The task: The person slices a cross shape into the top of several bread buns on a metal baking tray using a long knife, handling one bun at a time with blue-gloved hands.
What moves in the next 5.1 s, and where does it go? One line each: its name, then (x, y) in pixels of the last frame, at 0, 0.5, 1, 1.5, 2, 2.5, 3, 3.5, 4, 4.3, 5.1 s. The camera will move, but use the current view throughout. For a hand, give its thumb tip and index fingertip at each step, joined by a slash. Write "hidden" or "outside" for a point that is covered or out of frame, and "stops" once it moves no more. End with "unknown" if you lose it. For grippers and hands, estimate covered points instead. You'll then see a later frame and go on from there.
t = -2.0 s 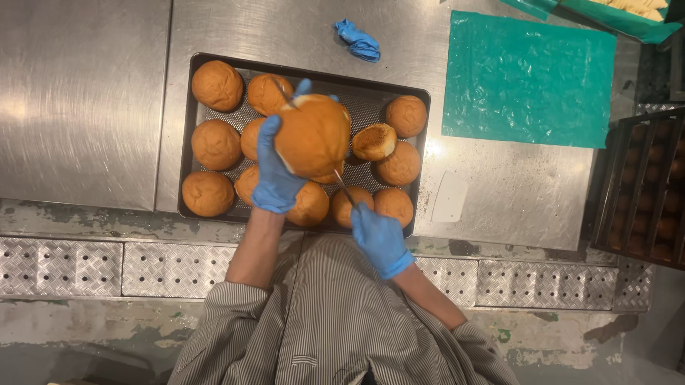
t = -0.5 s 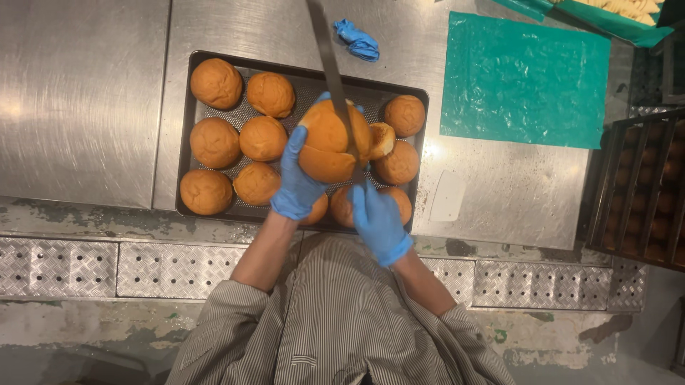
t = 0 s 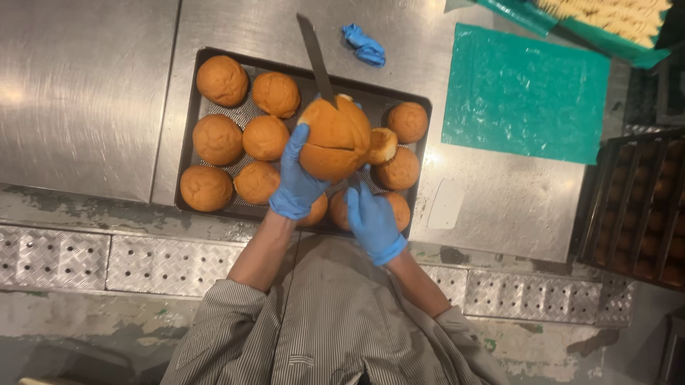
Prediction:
long bread knife: (334, 112) (316, 96) (361, 184) (337, 127) (341, 143) (339, 143) (341, 164) (346, 180) (433, 197) (419, 192) (400, 177)
round bread bun: (333, 139) (334, 137) (237, 90) (310, 113) (312, 123) (320, 123) (322, 122) (314, 95) (375, 106) (375, 101) (377, 110)
left hand: (300, 126)/(331, 113) (296, 122)/(332, 108) (177, 113)/(221, 75) (256, 106)/(290, 77) (266, 110)/(298, 88) (270, 112)/(301, 89) (271, 107)/(308, 93) (265, 86)/(303, 73) (357, 91)/(373, 98) (358, 79)/(355, 78) (342, 118)/(330, 97)
right hand: (349, 200)/(355, 189) (349, 203)/(348, 189) (377, 229)/(381, 228) (351, 203)/(347, 199) (357, 218)/(354, 217) (354, 219)/(355, 213) (355, 212)/(355, 205) (359, 229)/(366, 222) (423, 244)/(414, 251) (416, 241)/(411, 245) (405, 232)/(403, 233)

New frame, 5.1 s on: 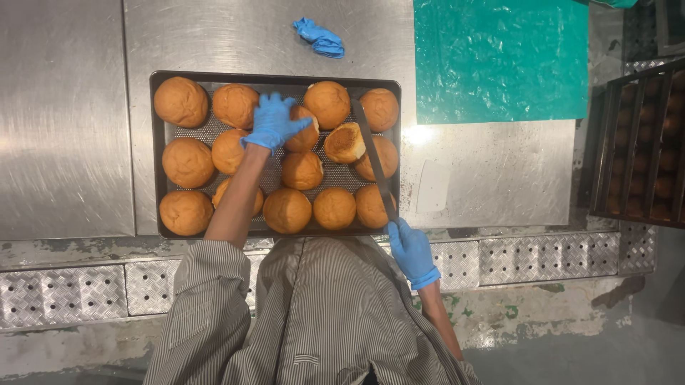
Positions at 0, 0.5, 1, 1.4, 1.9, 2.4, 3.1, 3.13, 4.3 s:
long bread knife: (376, 169) (376, 164) (374, 165) (388, 161) (349, 144) (332, 181) (295, 125) (292, 124) (311, 163)
round bread bun: (345, 142) (345, 142) (345, 142) (341, 148) (326, 151) (298, 147) (311, 173) (309, 174) (271, 149)
round bread bun: (302, 170) (293, 150) (287, 154) stops
round bread bun: (300, 128) (284, 105) (290, 108) stops
left hand: (308, 118)/(291, 98) (296, 132)/(281, 83) (343, 162)/(345, 118) (353, 167)/(340, 125) (289, 140)/(325, 128) (255, 134)/(294, 104) (281, 158)/(310, 122) (275, 156)/(307, 121) (227, 133)/(266, 109)
right hand: (390, 224)/(389, 224) (390, 220)/(388, 221) (388, 219)/(386, 219) (392, 217)/(388, 218) (365, 217)/(361, 215) (357, 240)/(357, 237) (334, 212)/(340, 205) (335, 213)/(340, 205) (342, 228)/(342, 223)

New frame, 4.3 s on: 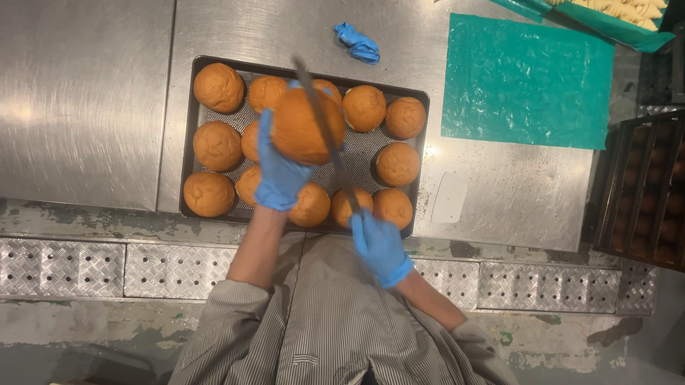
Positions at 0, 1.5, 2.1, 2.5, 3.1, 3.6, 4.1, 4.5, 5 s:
long bread knife: (335, 153) (358, 155) (331, 141) (320, 108) (332, 162) (417, 181) (398, 172) (384, 170) (373, 169)
round bread bun: (307, 125) (279, 111) (292, 117) (311, 129) (325, 112) (354, 146) (362, 156) stops
round bread bun: (314, 141) (314, 141) (314, 141) (314, 141) (314, 141) (314, 141) (323, 134) (319, 145) (317, 157)
left hand: (265, 110)/(302, 95) (227, 112)/(278, 90) (251, 109)/(282, 80) (275, 120)/(298, 95) (276, 109)/(308, 97) (332, 138)/(335, 135) (337, 144)/(318, 120) (333, 156)/(315, 121) (329, 173)/(318, 130)
right hand: (355, 219)/(356, 216) (371, 219)/(369, 220) (351, 214)/(354, 208) (343, 194)/(346, 182) (343, 203)/(351, 191) (422, 234)/(419, 243) (407, 224)/(406, 224) (397, 221)/(399, 221) (390, 219)/(394, 219)

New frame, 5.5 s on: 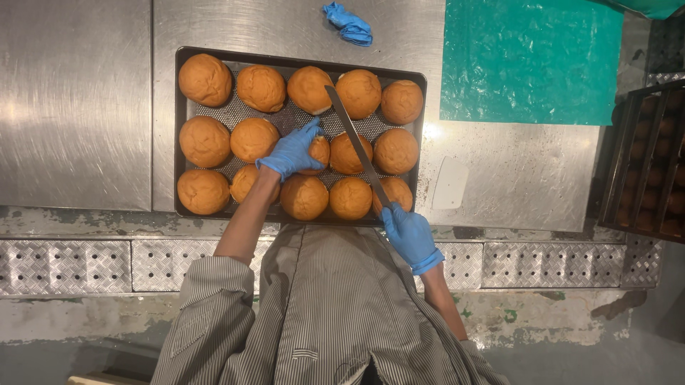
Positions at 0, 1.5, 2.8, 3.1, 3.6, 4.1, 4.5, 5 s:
long bread knife: (364, 158) (349, 124) (317, 115) (321, 173) (325, 183) (339, 125) (324, 121) (309, 120)
round bread bun: (310, 153) (329, 144) (320, 156) (287, 149) (244, 124) (302, 139) (304, 154) (301, 149)
left hand: (322, 167)/(322, 123) (292, 117)/(336, 105) (291, 134)/(323, 103) (255, 128)/(291, 89) (195, 108)/(239, 67) (250, 116)/(286, 94) (266, 122)/(306, 98) (263, 120)/(296, 101)
right hand: (384, 211)/(388, 209) (359, 198)/(354, 192) (345, 197)/(348, 187) (343, 218)/(349, 206) (359, 224)/(364, 220) (356, 206)/(350, 201) (347, 205)/(349, 200) (336, 191)/(343, 182)

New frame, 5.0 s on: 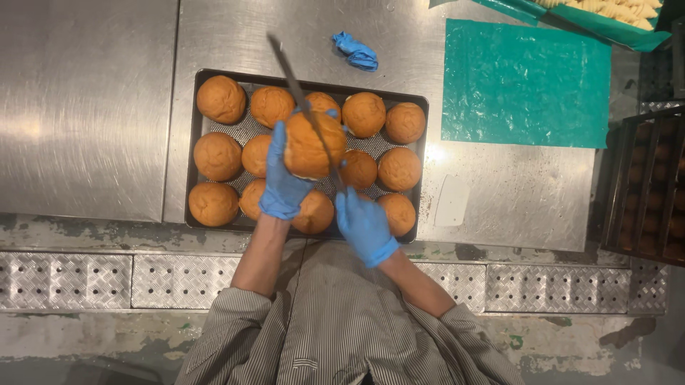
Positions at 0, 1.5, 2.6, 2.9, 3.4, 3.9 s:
long bread knife: (318, 130) (325, 130) (326, 109) (328, 167) (326, 185) (384, 174)
round bread bun: (314, 144) (305, 125) (330, 133) (309, 126) (262, 107) (325, 165)
left hand: (277, 125)/(308, 111) (264, 119)/(292, 92) (293, 125)/(318, 104) (269, 116)/(298, 99) (224, 107)/(252, 89) (319, 148)/(316, 146)
right hand: (341, 199)/(348, 190) (346, 204)/(345, 203) (347, 200)/(351, 186) (344, 214)/(352, 204) (363, 243)/(372, 235) (404, 226)/(406, 222)

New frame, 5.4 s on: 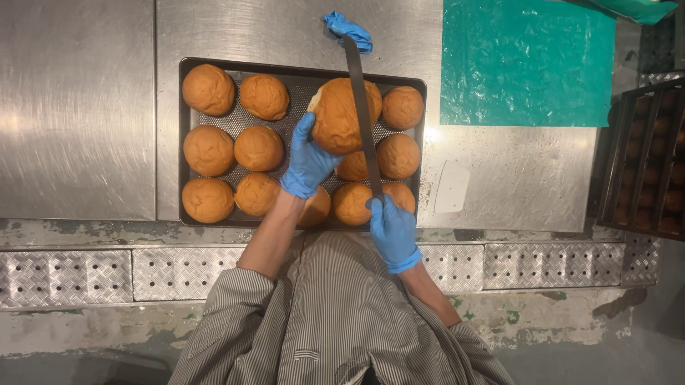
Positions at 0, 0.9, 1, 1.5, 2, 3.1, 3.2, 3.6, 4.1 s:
long bread knife: (367, 134) (343, 104) (331, 117) (314, 112) (320, 152) (330, 117) (328, 150) (314, 106) (300, 96)
round bread bun: (340, 115) (337, 130) (319, 123) (315, 131) (309, 136) (311, 131) (289, 121) (309, 132) (314, 134)
left hand: (306, 113)/(335, 93) (304, 122)/(330, 91) (284, 117)/(309, 85) (279, 129)/(309, 105) (272, 129)/(303, 89) (259, 117)/(296, 86) (240, 114)/(275, 81) (263, 119)/(296, 94) (265, 124)/(310, 103)
right hand: (374, 200)/(372, 201) (362, 192)/(365, 183) (357, 198)/(362, 189) (349, 202)/(354, 189) (344, 201)/(350, 189) (354, 204)/(352, 200) (356, 222)/(356, 220) (344, 201)/(346, 195) (339, 200)/(345, 187)

